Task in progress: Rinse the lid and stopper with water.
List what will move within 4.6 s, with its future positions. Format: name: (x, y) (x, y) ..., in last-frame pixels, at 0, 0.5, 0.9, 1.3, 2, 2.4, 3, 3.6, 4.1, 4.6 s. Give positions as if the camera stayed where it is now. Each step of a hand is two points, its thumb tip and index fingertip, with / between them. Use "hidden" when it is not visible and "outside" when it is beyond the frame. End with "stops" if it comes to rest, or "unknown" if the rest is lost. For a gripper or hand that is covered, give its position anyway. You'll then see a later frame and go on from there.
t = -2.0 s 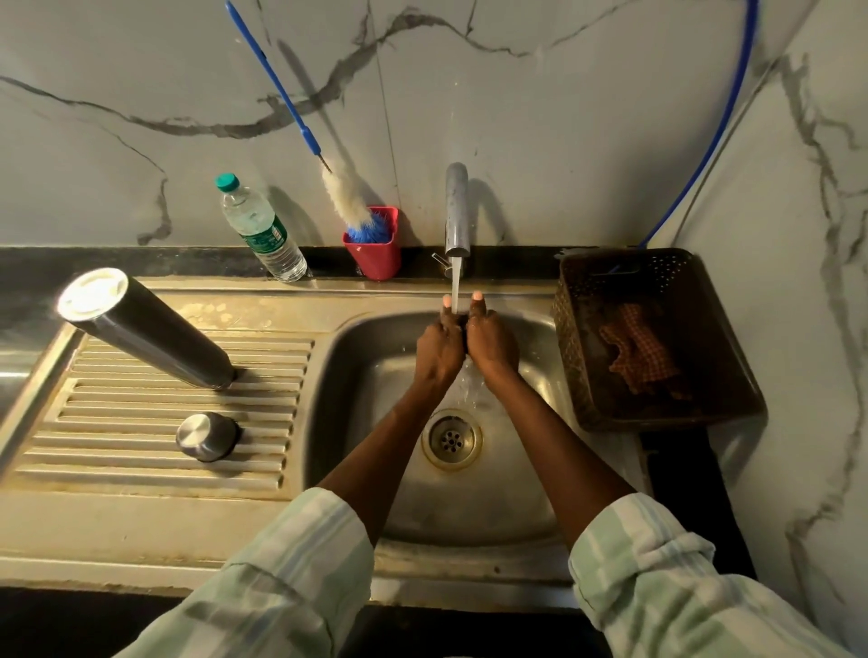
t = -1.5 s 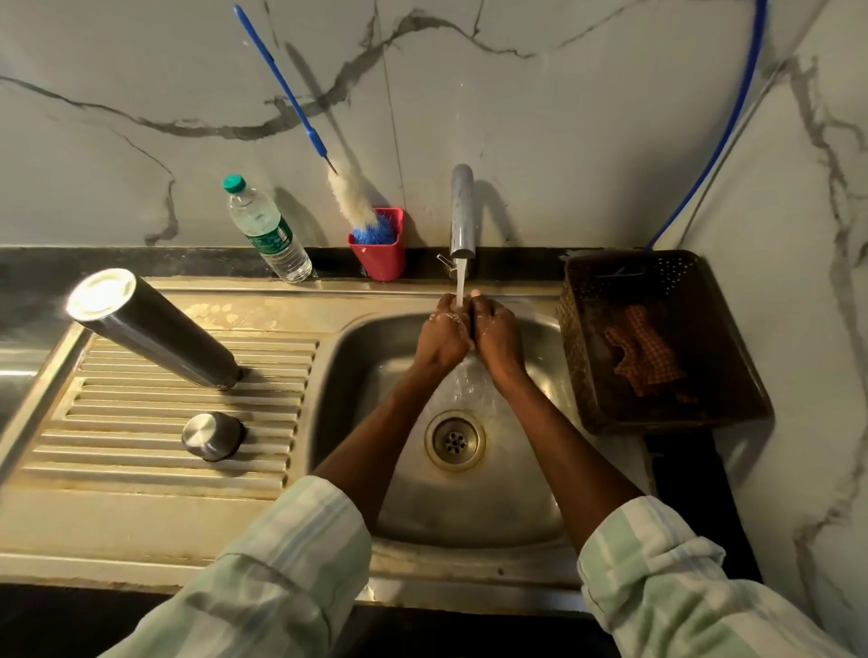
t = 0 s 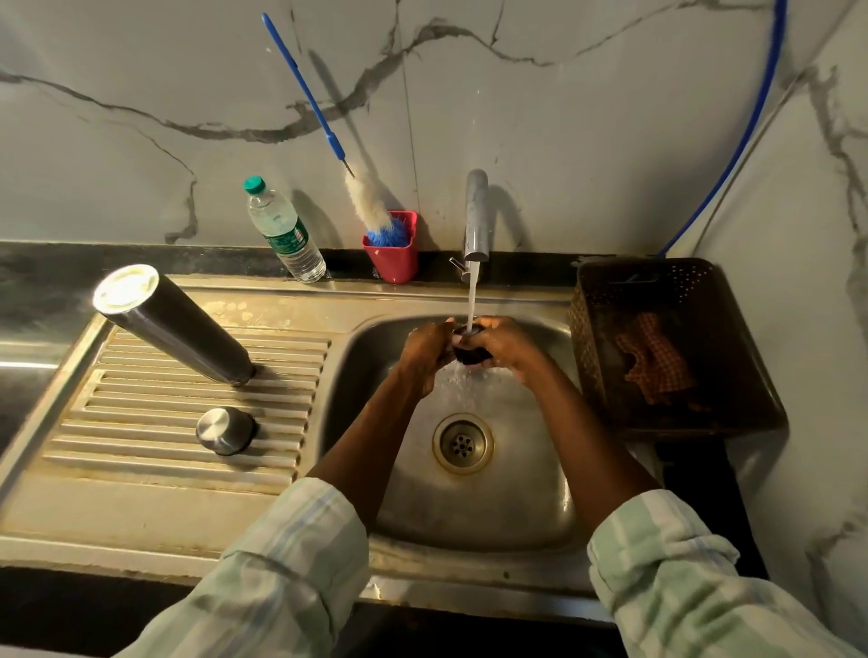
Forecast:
black thermos stopper: (471, 346) (477, 342) (461, 339) (475, 331) (467, 333) (466, 333) (472, 342) (466, 328) (471, 334) (479, 343)
left hand: (453, 324)/(462, 327) (477, 336)/(489, 328) (451, 310)/(463, 324) (475, 326)/(490, 327) (450, 315)/(458, 324) (452, 312)/(476, 321) (453, 283)/(467, 272) (452, 275)/(469, 269) (459, 300)/(472, 267) (455, 353)/(462, 341)
right hand: (457, 338)/(463, 331) (500, 301)/(478, 337) (457, 315)/(459, 308) (500, 306)/(486, 315) (452, 342)/(466, 311) (458, 318)/(462, 320) (456, 339)/(460, 327) (452, 328)/(455, 308) (468, 313)/(464, 312) (458, 357)/(479, 335)

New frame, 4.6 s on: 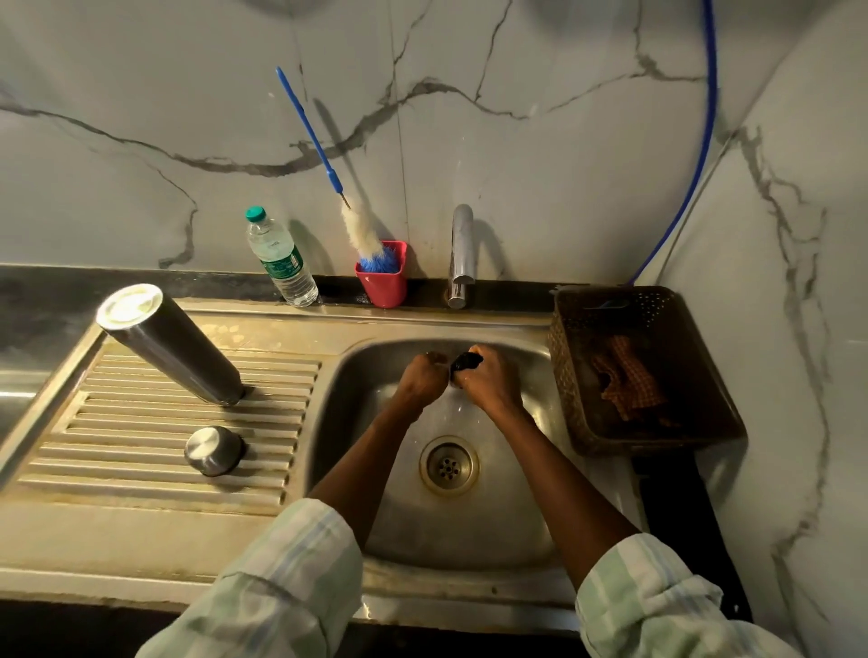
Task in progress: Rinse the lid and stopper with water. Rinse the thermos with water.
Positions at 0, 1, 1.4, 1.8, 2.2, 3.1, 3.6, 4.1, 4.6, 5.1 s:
black thermos stopper: (465, 364) (460, 394) (425, 390) (266, 397) (241, 411) stops
stainless steel thermos: (174, 346) (174, 346) (174, 346) (174, 346) (176, 349) (329, 374) (438, 394) (442, 362) (451, 360) (445, 349)
left hand: (442, 372)/(449, 362) (412, 414)/(415, 385) (340, 427)/(359, 397) (177, 414)/(187, 404) (205, 388)/(160, 345) (349, 370)/(342, 352) (459, 381)/(431, 367) (461, 375)/(436, 337) (468, 352)/(448, 326) (461, 317)/(429, 296)
right hand: (445, 377)/(465, 357) (447, 400)/(477, 368) (398, 397)/(439, 374) (232, 415)/(268, 380) (218, 432)/(252, 385) (417, 380)/(413, 374) (462, 296)/(467, 290) (451, 300)/(445, 299) (427, 329)/(455, 304) (431, 292)/(444, 289)

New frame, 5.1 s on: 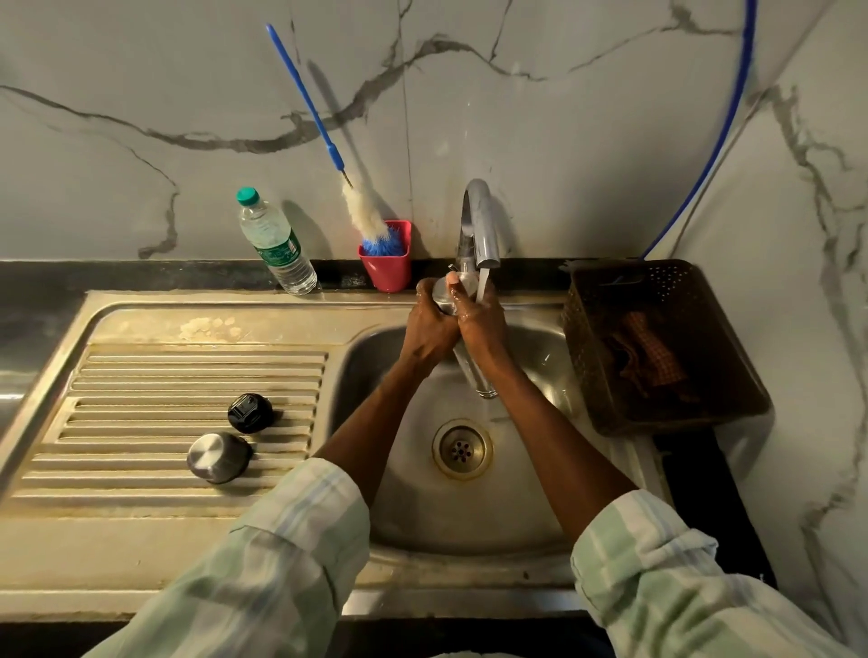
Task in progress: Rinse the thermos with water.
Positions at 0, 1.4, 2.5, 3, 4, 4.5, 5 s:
stainless steel thermos: (464, 335) (440, 339) (473, 350) (464, 349) (443, 339) (463, 357) (461, 358)
left hand: (480, 301)/(442, 279) (362, 299)/(390, 296) (452, 346)/(466, 355) (485, 335)/(464, 304) (417, 321)/(407, 336) (438, 361)/(459, 389) (481, 352)/(457, 321)
right hand: (448, 275)/(458, 272) (477, 329)/(469, 357) (443, 315)/(465, 300) (467, 290)/(462, 286) (447, 332)/(480, 306) (449, 316)/(494, 289) (439, 316)/(466, 287)

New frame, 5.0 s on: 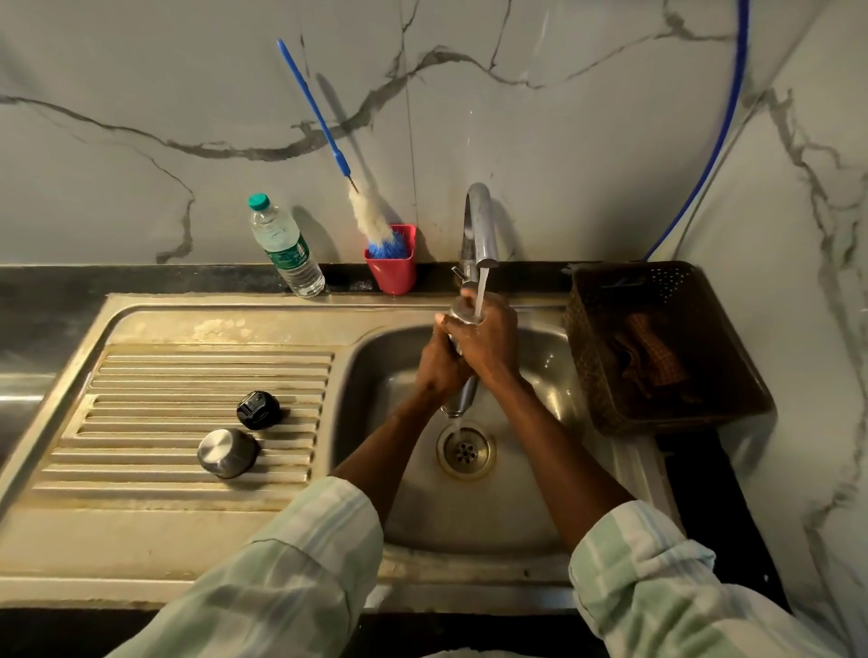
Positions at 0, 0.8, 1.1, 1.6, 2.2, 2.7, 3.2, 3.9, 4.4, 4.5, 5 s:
stainless steel thermos: (462, 357) (440, 334) (463, 348) (465, 360) (469, 360) (470, 360) (474, 362) (466, 365) (480, 374) (476, 392) (475, 407)
left hand: (483, 352)/(460, 322) (421, 325)/(437, 340) (452, 341)/(471, 359) (455, 297)/(455, 277) (449, 293)/(449, 271) (449, 294)/(449, 272) (449, 267)/(457, 274) (472, 398)/(456, 356) (428, 418)/(424, 368) (422, 409)/(418, 364) (420, 407)/(424, 371)
right hand: (441, 316)/(468, 289) (438, 340)/(479, 304) (441, 349)/(475, 317) (438, 360)/(467, 328) (443, 362)/(471, 328) (445, 361)/(472, 328) (447, 368)/(477, 331) (437, 373)/(477, 327) (444, 385)/(478, 347) (443, 397)/(473, 362) (444, 405)/(482, 374)

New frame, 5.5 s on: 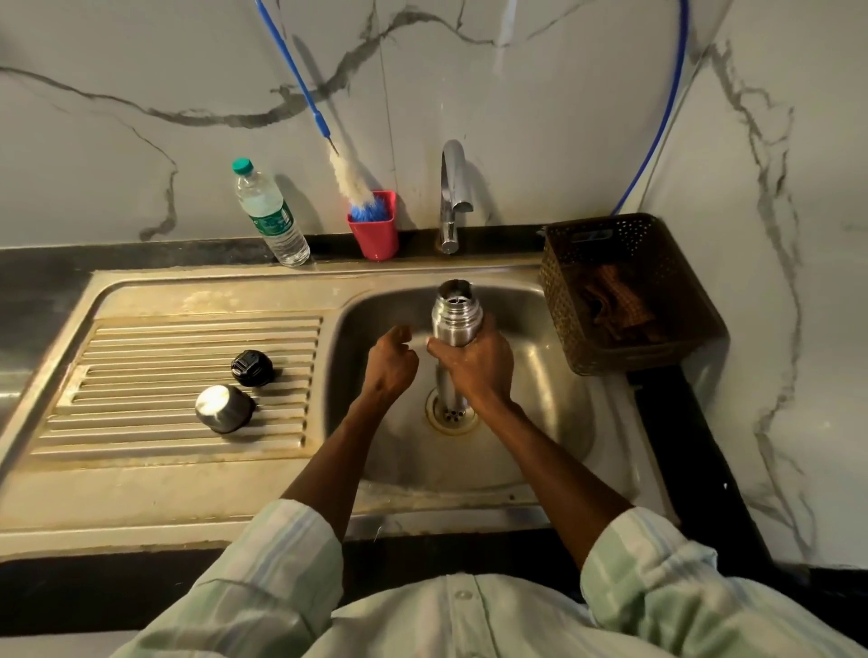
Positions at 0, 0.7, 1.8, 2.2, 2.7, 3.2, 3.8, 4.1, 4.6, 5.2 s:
stainless steel thermos: (456, 345) (456, 348) (453, 339) (459, 343) (459, 354) (463, 351) (455, 402) (456, 410) (457, 399) (478, 348)
left hand: (404, 355)/(410, 332) (402, 347)/(408, 323) (405, 339)/(410, 322) (407, 342)/(415, 319) (412, 351)/(420, 327) (411, 350)/(421, 327) (417, 350)/(427, 333) (417, 355)/(425, 340) stops
right hand: (426, 342)/(462, 318) (426, 348)/(461, 322) (423, 337)/(461, 316) (431, 336)/(468, 316) (432, 341)/(465, 324) (434, 334)/(466, 322) (437, 355)/(458, 365) (441, 360)/(459, 378) (446, 350)/(453, 377) (463, 357)/(444, 370)

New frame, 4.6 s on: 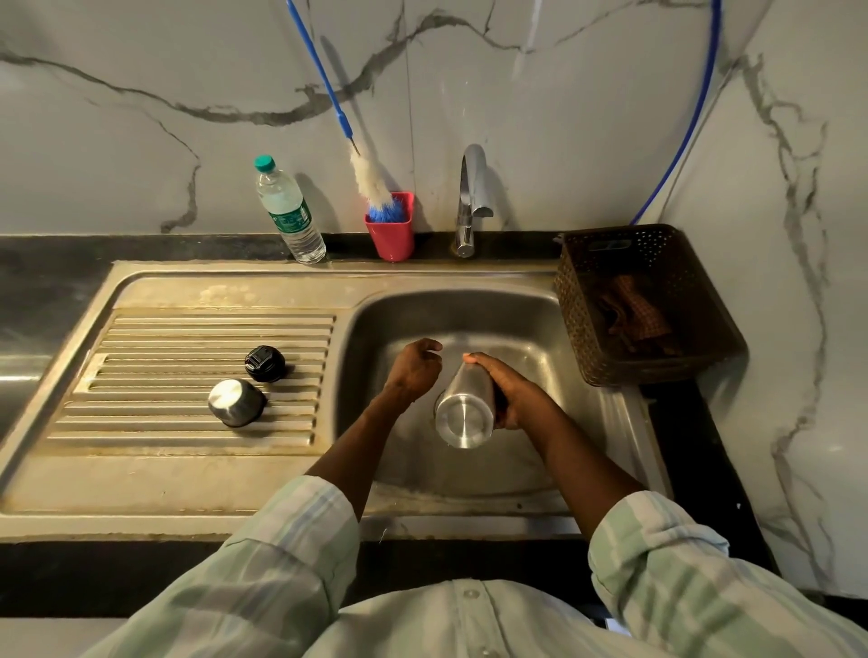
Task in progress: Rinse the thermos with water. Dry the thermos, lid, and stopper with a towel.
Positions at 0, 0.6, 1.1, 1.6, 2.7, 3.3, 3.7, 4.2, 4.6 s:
stainless steel thermos: (467, 404) (490, 354) (489, 341) (481, 340) (187, 277) (184, 283) (184, 293) stops
left hand: (430, 364)/(440, 351) (428, 360)/(438, 346) (428, 361)/(438, 347) (420, 366)/(433, 335) (179, 274)/(141, 249) (174, 283)/(135, 247) (141, 293)/(100, 287) (419, 318)/(412, 297) (575, 318)/(573, 304)
right hand: (459, 355)/(464, 382) (475, 363)/(455, 374) (473, 355)/(450, 365) (489, 352)/(456, 365) (248, 295)/(241, 294) (227, 306)/(228, 293) (253, 310)/(244, 298) (471, 316)/(463, 301) (646, 298)/(647, 292)

